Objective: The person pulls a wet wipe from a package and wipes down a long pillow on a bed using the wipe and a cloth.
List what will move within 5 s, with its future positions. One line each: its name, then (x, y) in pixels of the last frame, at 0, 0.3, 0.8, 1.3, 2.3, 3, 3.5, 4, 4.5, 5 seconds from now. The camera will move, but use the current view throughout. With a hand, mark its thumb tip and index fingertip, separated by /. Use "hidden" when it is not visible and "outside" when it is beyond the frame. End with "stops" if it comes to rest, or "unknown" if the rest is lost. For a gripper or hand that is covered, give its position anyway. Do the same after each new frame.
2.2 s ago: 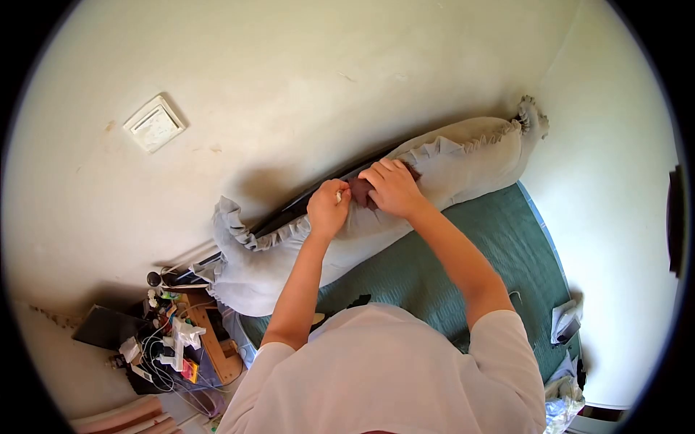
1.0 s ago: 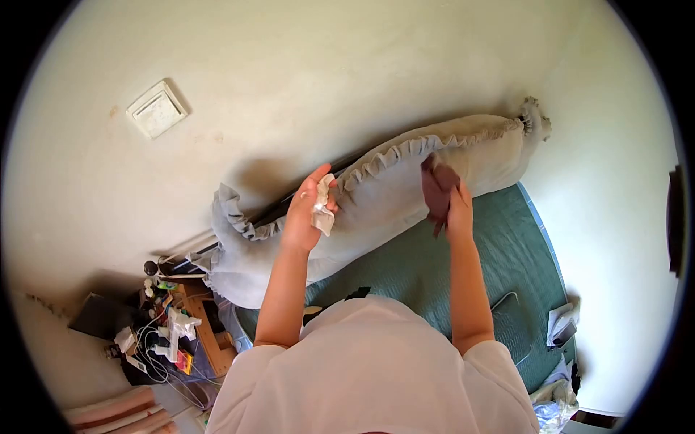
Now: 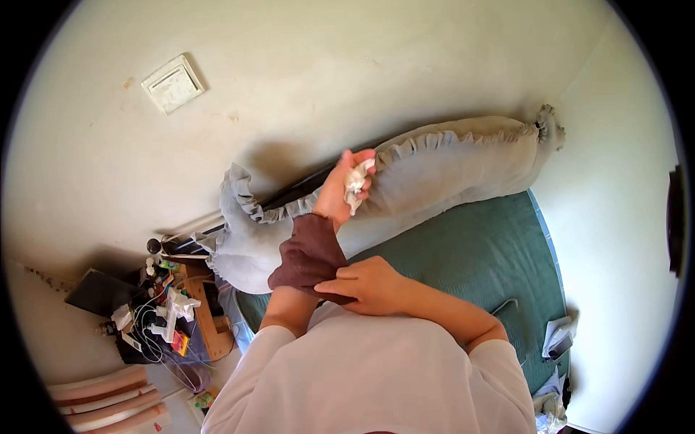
dark brown cloth: (311, 256) (311, 266) (335, 248) (335, 247) (334, 249) (334, 251) (330, 249) (336, 247) (326, 258) (328, 257)
white wet wipe: (357, 183) (371, 179) (439, 170) (384, 159) (383, 153) (401, 163) (388, 161) (390, 160) (417, 156) (395, 141)
left hand: (358, 159)/(378, 162) (358, 166)/(370, 144) (384, 165)/(377, 155) (382, 159)/(385, 149) (379, 155)/(384, 146) (390, 157)/(396, 153) (380, 149)/(391, 150) (383, 149)/(396, 148) (386, 175)/(387, 168) (385, 170)/(395, 165)
right hand: (346, 300)/(322, 285) (370, 248)/(363, 220) (442, 166)/(448, 150) (384, 161)/(382, 153) (383, 153)/(380, 144) (404, 160)/(401, 146) (390, 156)/(387, 143) (392, 155)/(390, 142) (415, 156)/(415, 141) (395, 138)/(395, 137)

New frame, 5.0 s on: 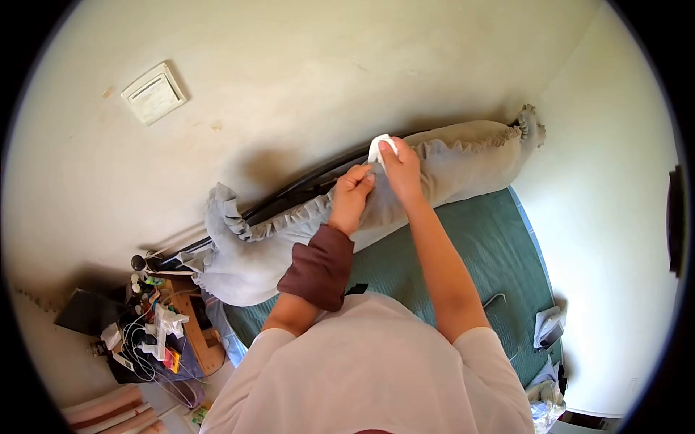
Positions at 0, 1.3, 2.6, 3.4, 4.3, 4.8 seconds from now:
dark brown cloth: (319, 268) (314, 274) (310, 277) (315, 269) (304, 268) (368, 229)
white wet wipe: (381, 149) (363, 178) (406, 148) (365, 169) (371, 246) (413, 212)
left hand: (373, 178)/(382, 173) (355, 177)/(357, 176) (347, 175)/(349, 174) (347, 167)/(353, 166) (346, 159)/(347, 155) (353, 216)/(366, 209)
right hand: (382, 146)/(381, 144) (365, 177)/(362, 169) (409, 152)/(409, 147) (367, 153)/(367, 151) (351, 231)/(352, 228) (404, 184)/(405, 193)

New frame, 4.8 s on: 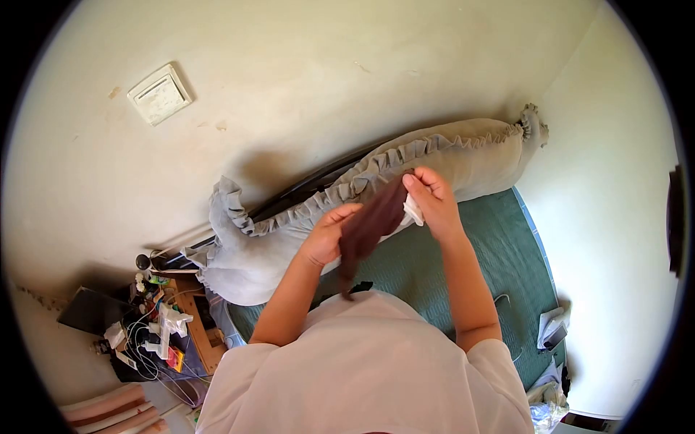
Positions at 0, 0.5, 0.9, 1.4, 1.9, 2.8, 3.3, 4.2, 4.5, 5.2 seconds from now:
dark brown cloth: (369, 226) (340, 236) (363, 170) (350, 176) (344, 167) (340, 167) (347, 171) (347, 146) (347, 170) (343, 163)
white wet wipe: (414, 209) (420, 187) (418, 182) (410, 171) (416, 171) (413, 170) (413, 171) (413, 167) (412, 167) (409, 178)
left hand: (355, 213)/(368, 206) (315, 199)/(329, 210) (407, 167)/(399, 162) (383, 153)/(377, 151) (319, 136)/(325, 129) (376, 149)/(370, 152) (391, 166)/(389, 152) (332, 126)/(343, 125) (387, 164)/(383, 152) (380, 138)/(375, 145)
right hand: (404, 181)/(406, 190) (406, 169)/(403, 162) (411, 156)/(404, 146) (404, 155)/(407, 149) (407, 150)/(408, 149) (407, 149)/(407, 144) (409, 148)/(408, 142) (411, 143)/(412, 141) (410, 143)/(410, 141) (405, 155)/(405, 151)

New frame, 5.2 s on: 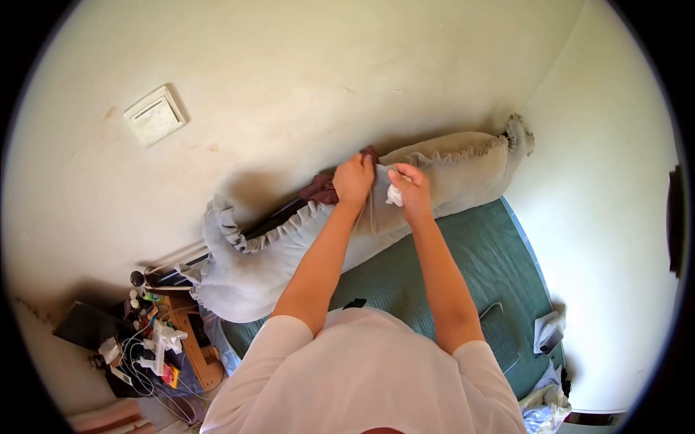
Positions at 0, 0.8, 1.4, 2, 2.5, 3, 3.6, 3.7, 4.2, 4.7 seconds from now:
dark brown cloth: (331, 182) (331, 179) (333, 188) (328, 199) (345, 145) (363, 171) (390, 163) (380, 160) (387, 173) (376, 176)
white wet wipe: (395, 194) (397, 190) (403, 182) (401, 184) (438, 192) (452, 198) (478, 207) (496, 216) (488, 170) (464, 148)
left hand: (366, 157)/(361, 163) (349, 162)/(351, 164) (329, 193)/(333, 182) (361, 182)/(359, 175) (356, 146)/(356, 133) (384, 145)/(384, 146) (422, 156)/(423, 146) (404, 142)/(402, 132) (442, 155)/(437, 149) (429, 146)/(430, 153)
right hand: (390, 173)/(390, 169) (399, 166)/(399, 162) (403, 157)/(403, 154) (401, 160)/(401, 154) (451, 174)/(448, 166) (468, 191)/(461, 183) (482, 209)/(488, 197) (498, 216)/(503, 205) (489, 177)/(493, 165) (463, 156)/(463, 147)

